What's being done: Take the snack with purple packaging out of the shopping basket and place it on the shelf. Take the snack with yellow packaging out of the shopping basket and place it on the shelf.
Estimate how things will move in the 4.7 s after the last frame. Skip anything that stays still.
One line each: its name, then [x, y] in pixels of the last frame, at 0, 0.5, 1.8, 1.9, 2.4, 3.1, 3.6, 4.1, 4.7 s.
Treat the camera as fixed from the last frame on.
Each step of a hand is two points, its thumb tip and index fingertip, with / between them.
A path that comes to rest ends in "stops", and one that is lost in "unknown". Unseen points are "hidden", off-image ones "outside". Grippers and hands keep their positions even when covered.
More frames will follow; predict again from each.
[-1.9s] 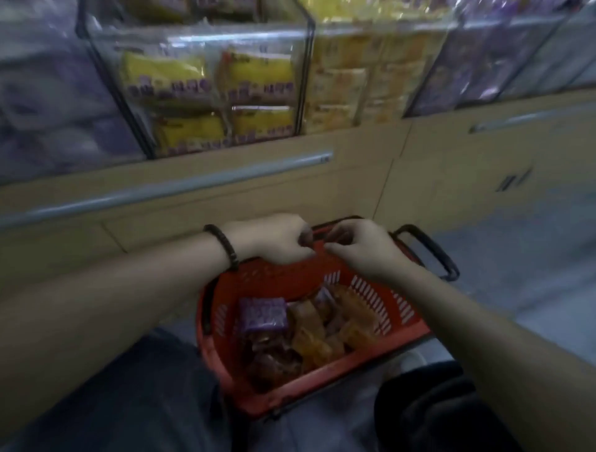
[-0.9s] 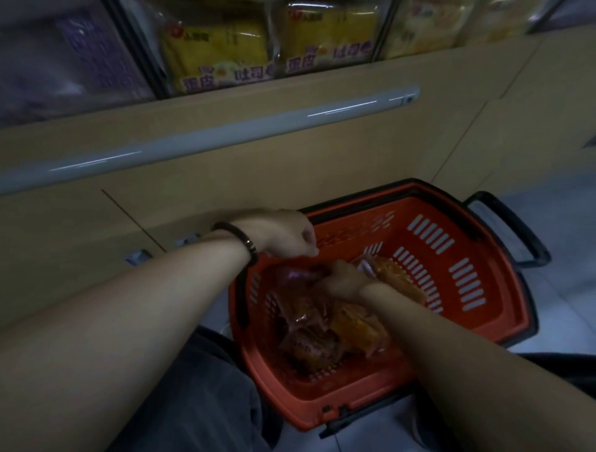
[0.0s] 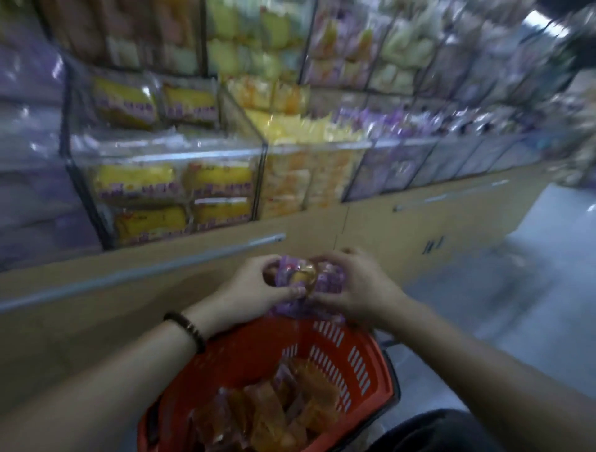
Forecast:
purple snack packet: [307, 282] [404, 102] [332, 83] [335, 78] [338, 83] stops
yellow-orange snack packet: [271, 431] [271, 431] [271, 431] [271, 431] [271, 431] [271, 431] [271, 431] [263, 405] [235, 362]
yellow-orange snack packet: [319, 417] [319, 417] [319, 417] [319, 417] [319, 417] [319, 417] [319, 417] [319, 417] [314, 403]
left hand: [306, 293]/[296, 275] [421, 95]/[395, 92] [317, 108]/[317, 111] [316, 106]/[317, 110] [317, 65]/[319, 65] [266, 305]/[267, 303] [257, 352]/[251, 354] [255, 363]/[253, 347] [241, 369]/[233, 361]
right hand: [308, 298]/[311, 263] [413, 130]/[413, 82] [344, 87]/[347, 70] [344, 81]/[350, 58] [353, 93]/[355, 86] [279, 309]/[281, 305] [281, 424]/[285, 389] [281, 408]/[279, 388] [309, 406]/[308, 380]

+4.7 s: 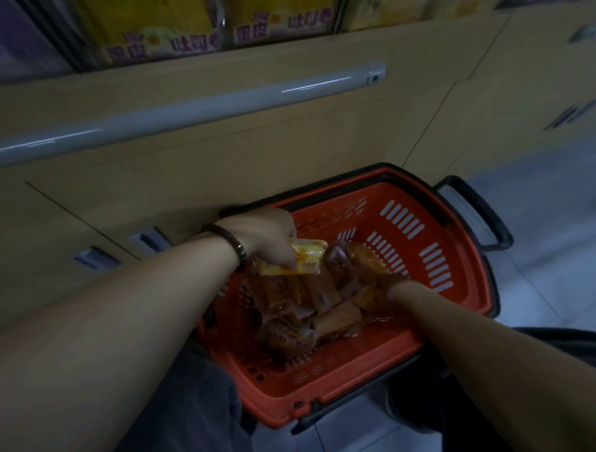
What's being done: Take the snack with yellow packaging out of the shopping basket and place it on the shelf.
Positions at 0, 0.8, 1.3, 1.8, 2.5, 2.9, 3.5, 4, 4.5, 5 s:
yellow-orange snack packet: [292, 257] [292, 235] [300, 210] [296, 133] outside outside outside outside stops
yellow-orange snack packet: [372, 298] [357, 273] [375, 207] [430, 91] outside outside outside outside stops
left hand: [298, 264]/[288, 253] [305, 235]/[299, 215] [323, 204]/[304, 188] [339, 136]/[317, 119] outside outside outside outside [350, 203]/[338, 208] [335, 238]/[325, 235]
right hand: [368, 302]/[367, 274] [349, 239]/[361, 249] [377, 175]/[369, 191] [456, 67]/[444, 68] unknown

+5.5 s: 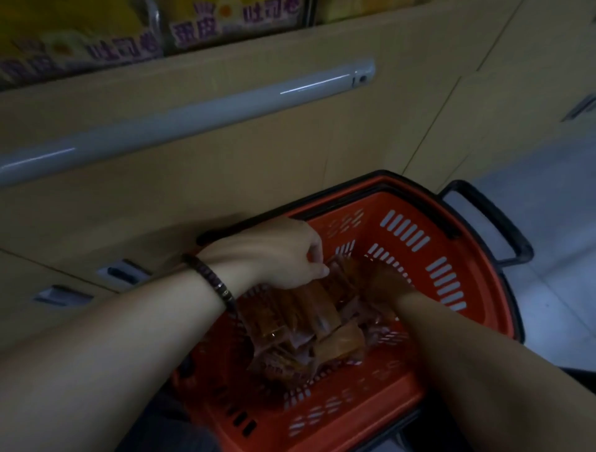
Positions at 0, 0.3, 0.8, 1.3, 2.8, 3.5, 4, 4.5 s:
yellow-orange snack packet: hidden [394, 289] [390, 303] [370, 235] hidden outside hidden hidden
yellow-orange snack packet: [368, 278] [367, 262] [391, 224] [427, 180] hidden hidden outside hidden
left hand: [330, 265]/[320, 263] [319, 265]/[309, 263] [429, 289]/[379, 216] [375, 236]/[361, 187] unknown
right hand: [347, 266]/[352, 265] [362, 280]/[368, 261] [358, 247]/[363, 232] [411, 202]/[405, 183] unknown

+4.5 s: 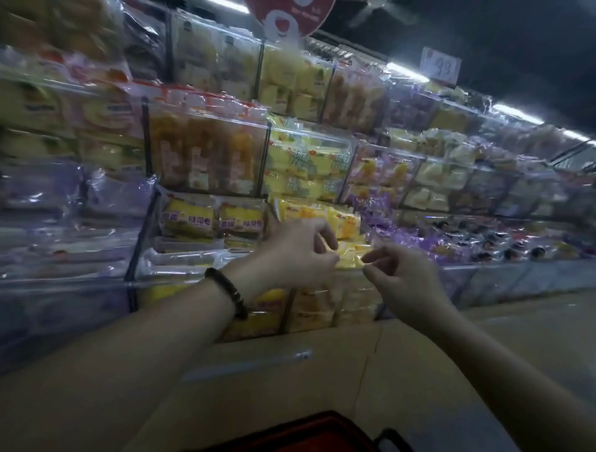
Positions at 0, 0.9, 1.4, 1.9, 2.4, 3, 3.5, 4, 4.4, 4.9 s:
yellow-orange snack packet: outside outside outside outside outside outside outside outside [263, 443] [276, 429]
yellow-orange snack packet: outside outside outside outside outside outside outside outside outside [341, 419]
left hand: [343, 253]/[337, 248] outside outside outside outside outside outside outside/[260, 445] [269, 427]/[275, 420] [279, 420]/[275, 406]
right hand: [364, 265]/[364, 261] outside outside outside outside outside outside outside outside/[316, 420] [336, 429]/[341, 417]

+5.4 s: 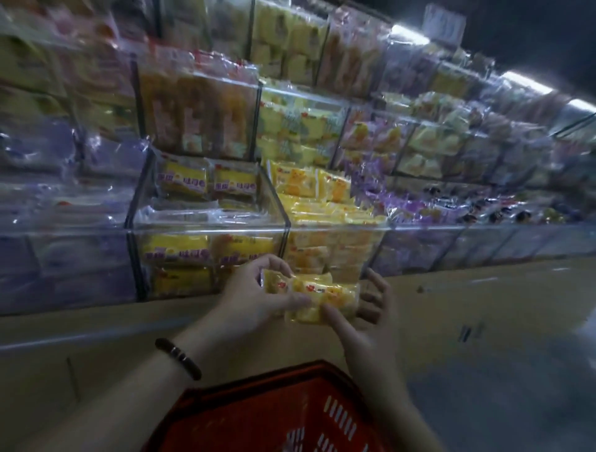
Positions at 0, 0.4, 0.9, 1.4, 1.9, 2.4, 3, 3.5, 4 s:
yellow-orange snack packet: [291, 287] [308, 161] [301, 170] [304, 180] [301, 178] [301, 185] stops
yellow-orange snack packet: [326, 300] [344, 175] [344, 171] [338, 185] [336, 183] [341, 188] stops
left hand: [310, 300]/[291, 279] [334, 178]/[314, 158] [304, 169]/[297, 161] [282, 184]/[293, 172] [298, 188]/[293, 170] [308, 189]/[307, 179] [253, 410]/[249, 407] [243, 449]/[236, 447] outside
right hand: [324, 303]/[358, 272] [343, 196]/[346, 172] [346, 175]/[349, 165] [341, 191]/[337, 174] [324, 188]/[339, 171] [341, 210]/[345, 198] [278, 402]/[280, 400] [301, 448]/outside outside/[295, 447]

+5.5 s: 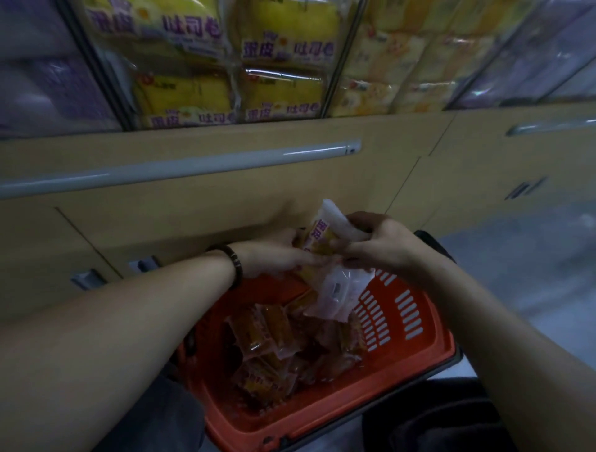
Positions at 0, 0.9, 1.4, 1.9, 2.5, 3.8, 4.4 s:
yellow toast roll in clear wrapper: [335, 287] [336, 229] [348, 193] [351, 192] outside outside outside
yellow toast roll in clear wrapper: [326, 239] [335, 208] [355, 225] [397, 218] outside outside outside
left hand: [332, 260]/[323, 252] [308, 179]/[357, 223] [338, 199]/[356, 218] [350, 182]/[357, 201] [304, 24]/outside outside outside
right hand: [332, 249]/[335, 231] [379, 205]/[379, 145] [378, 230]/[382, 190] [403, 240]/[408, 218] [443, 87]/outside outside outside

